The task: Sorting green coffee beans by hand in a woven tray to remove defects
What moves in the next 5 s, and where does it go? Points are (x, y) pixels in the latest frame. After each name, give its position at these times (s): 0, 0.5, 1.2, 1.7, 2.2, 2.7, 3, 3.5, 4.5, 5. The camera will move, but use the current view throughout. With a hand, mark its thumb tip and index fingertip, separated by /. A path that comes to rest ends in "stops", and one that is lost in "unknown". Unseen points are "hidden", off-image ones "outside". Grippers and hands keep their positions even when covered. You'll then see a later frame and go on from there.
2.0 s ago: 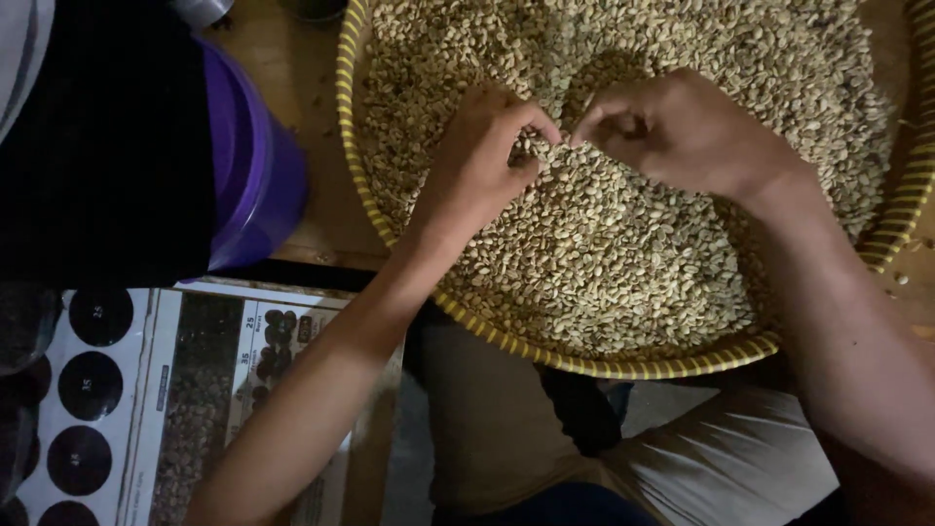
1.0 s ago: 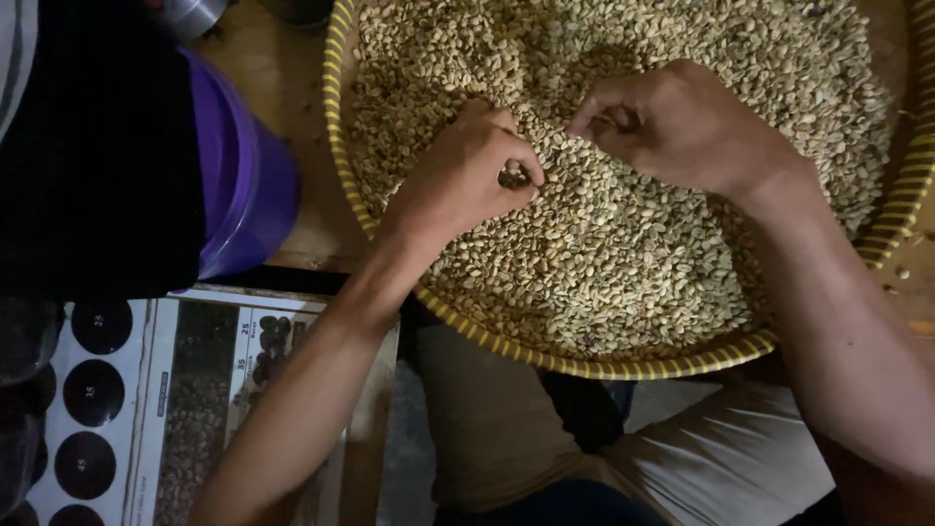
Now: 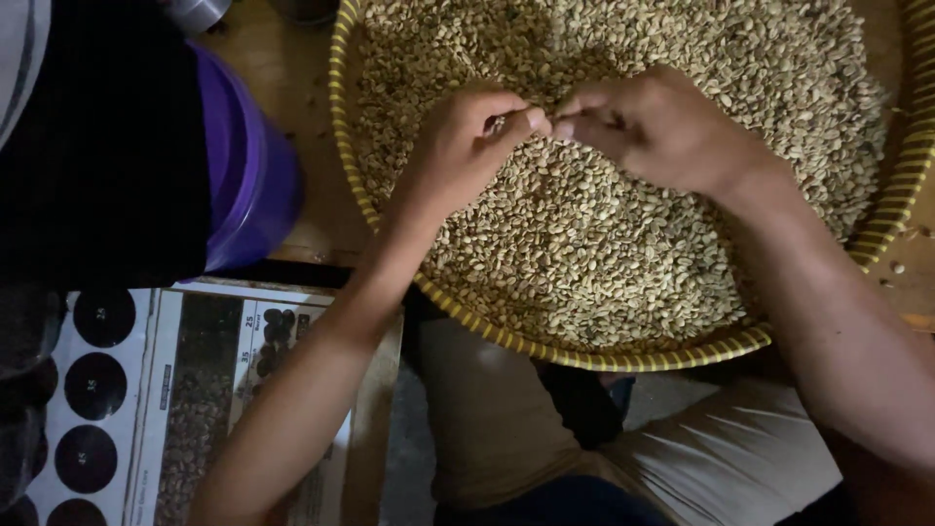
left hand: (540, 120)/(537, 130) (519, 137)/(541, 129) (524, 124)/(533, 114) (519, 141)/(528, 131) (554, 186)/(545, 171) (553, 188)/(546, 174) (550, 182)/(539, 173) (551, 143)/(537, 124) (545, 142)/(539, 135) (537, 161)/(553, 156)
right hand: (572, 136)/(556, 138) (645, 22)/(666, 88) (622, 97)/(576, 96) (616, 96)/(577, 109) (616, 94)/(586, 110) (578, 182)/(562, 173) (582, 177)/(563, 172) (604, 137)/(577, 144) (644, 45)/(590, 79) (653, 28)/(676, 75)

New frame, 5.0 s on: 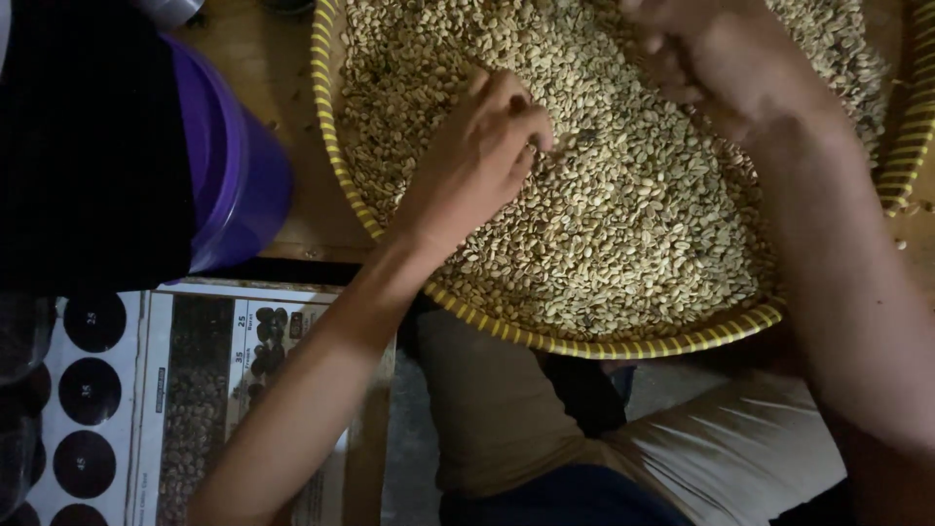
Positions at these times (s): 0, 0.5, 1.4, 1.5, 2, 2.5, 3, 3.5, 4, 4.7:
left hand: (524, 145)/(539, 139) (521, 126)/(522, 109) (498, 114)/(521, 94) (507, 116)/(524, 94) (521, 133)/(528, 117) (522, 128)/(527, 106) (561, 229)/(552, 134) (532, 147)/(531, 131) (525, 141)/(531, 130) (494, 91)/(491, 96)
right hand: outside/(661, 48) (601, 126)/(579, 119) (582, 147)/(563, 164) (590, 128)/(563, 133) (574, 219)/(560, 196) (576, 186)/(559, 169) (590, 216)/(584, 203) (590, 208)/(566, 194) (584, 220)/(563, 213) (558, 229)/(575, 211)

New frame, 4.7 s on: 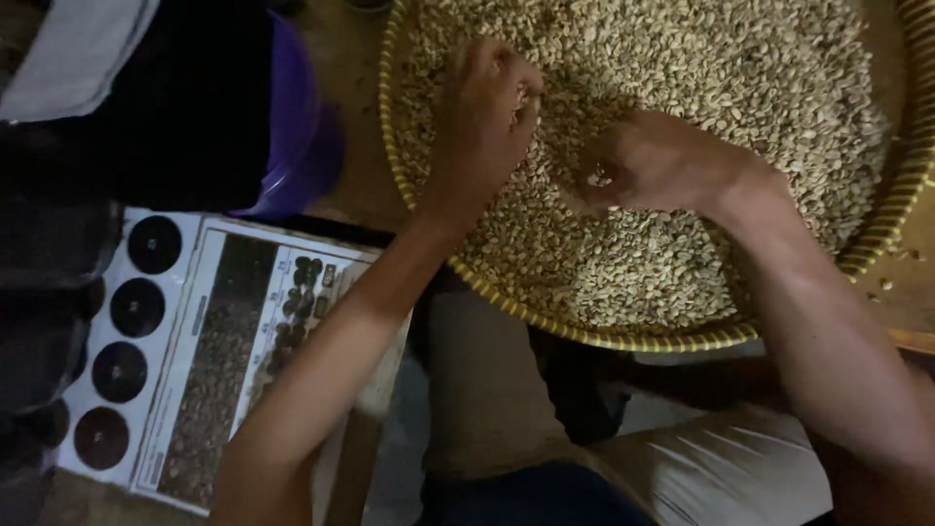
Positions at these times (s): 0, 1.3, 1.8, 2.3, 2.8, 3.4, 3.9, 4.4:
left hand: (532, 92)/(529, 94) (503, 61)/(542, 5) (566, 30)/outside (543, 50)/outside (524, 112)/(525, 101) (507, 150)/(508, 145) (509, 150)/(508, 151) (524, 164)/(517, 145)
right hand: (571, 217)/(589, 206) outside/(754, 6) outside outside/(586, 39) (561, 110)/(560, 114) (525, 142)/(513, 122) (552, 106)/(536, 104) (580, 52)/(594, 85)

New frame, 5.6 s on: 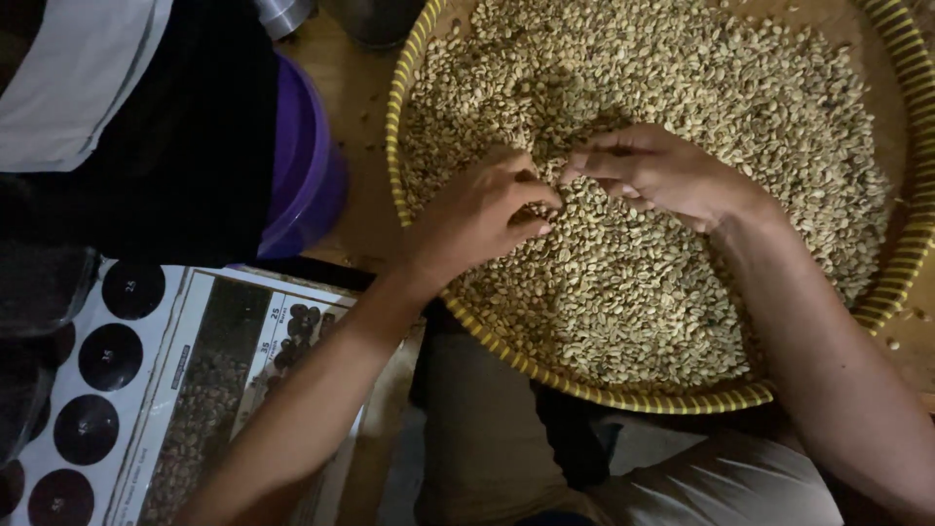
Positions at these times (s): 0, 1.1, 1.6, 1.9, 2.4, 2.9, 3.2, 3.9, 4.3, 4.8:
left hand: (541, 226)/(549, 207) (525, 201)/(527, 196) (537, 214)/(539, 203) (538, 195)/(537, 175) (513, 178)/(525, 170) (541, 220)/(531, 217) (548, 217)/(536, 226) (546, 234)/(552, 214) (556, 210)/(554, 208) (551, 183)/(532, 161)
right hand: (582, 168)/(565, 178) (586, 242)/(577, 246) (611, 167)/(574, 171) (595, 215)/(574, 230) (580, 225)/(541, 218) (602, 163)/(577, 162) (597, 168)/(575, 175) (601, 173)/(570, 170) (606, 164)/(583, 172) (597, 180)/(566, 179)

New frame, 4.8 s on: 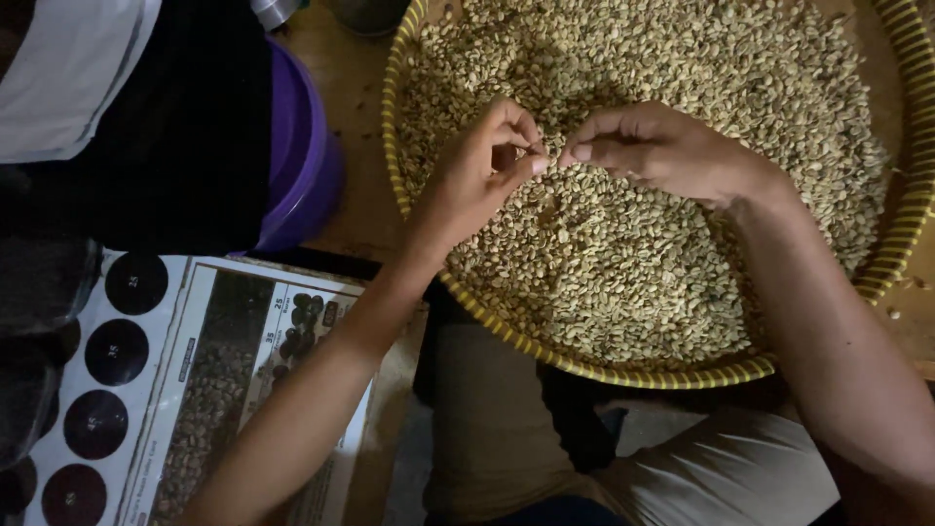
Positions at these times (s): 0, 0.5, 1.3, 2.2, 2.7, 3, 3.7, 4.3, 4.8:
left hand: (550, 161)/(530, 141) (554, 171)/(535, 155) (530, 198)/(534, 184) (539, 210)/(547, 194) (542, 204)/(550, 192) (578, 227)/(555, 201) (532, 196)/(540, 216) (551, 220)/(545, 188) (534, 202)/(541, 187)
right hand: (596, 159)/(565, 159) (563, 176)/(551, 192) (608, 134)/(592, 153) (597, 151)/(569, 151) (573, 210)/(565, 196) (580, 154)/(577, 153) (592, 151)/(563, 147) (590, 199)/(569, 185) (561, 225)/(563, 197)

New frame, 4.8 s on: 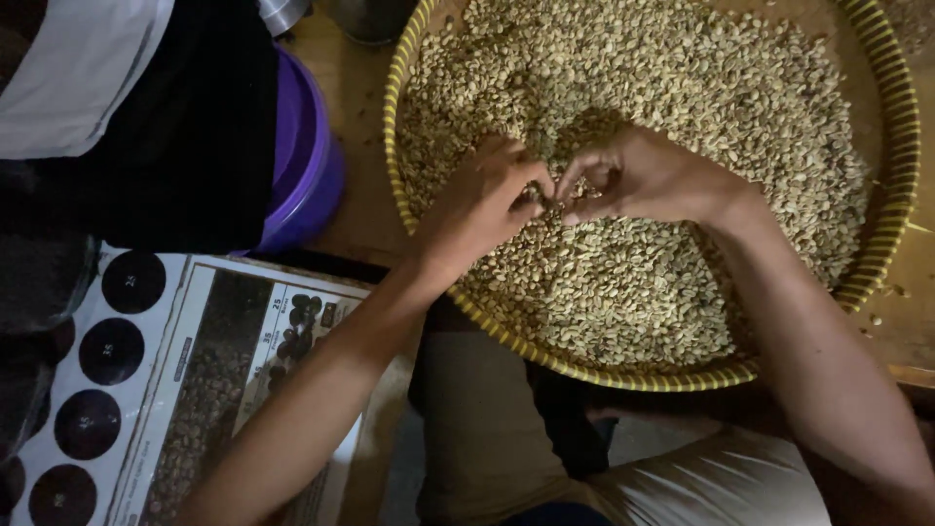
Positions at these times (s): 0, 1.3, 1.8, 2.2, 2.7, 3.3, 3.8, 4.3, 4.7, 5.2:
left hand: (534, 208)/(542, 193) (512, 173)/(528, 169) (513, 172)/(526, 167) (516, 174)/(522, 159) (538, 188)/(536, 187) (532, 200)/(557, 199) (553, 189)/(565, 207) (563, 146)/(558, 143) (556, 149)/(567, 145) (557, 143)/(565, 139)
right hand: (561, 230)/(562, 203) (542, 204)/(535, 189) (542, 203)/(532, 183) (541, 205)/(548, 193) (637, 79)/(660, 111) (677, 50)/(705, 78) (734, 32)/(761, 80) (678, 66)/(636, 62) (594, 136)/(591, 141) (604, 122)/(586, 140)

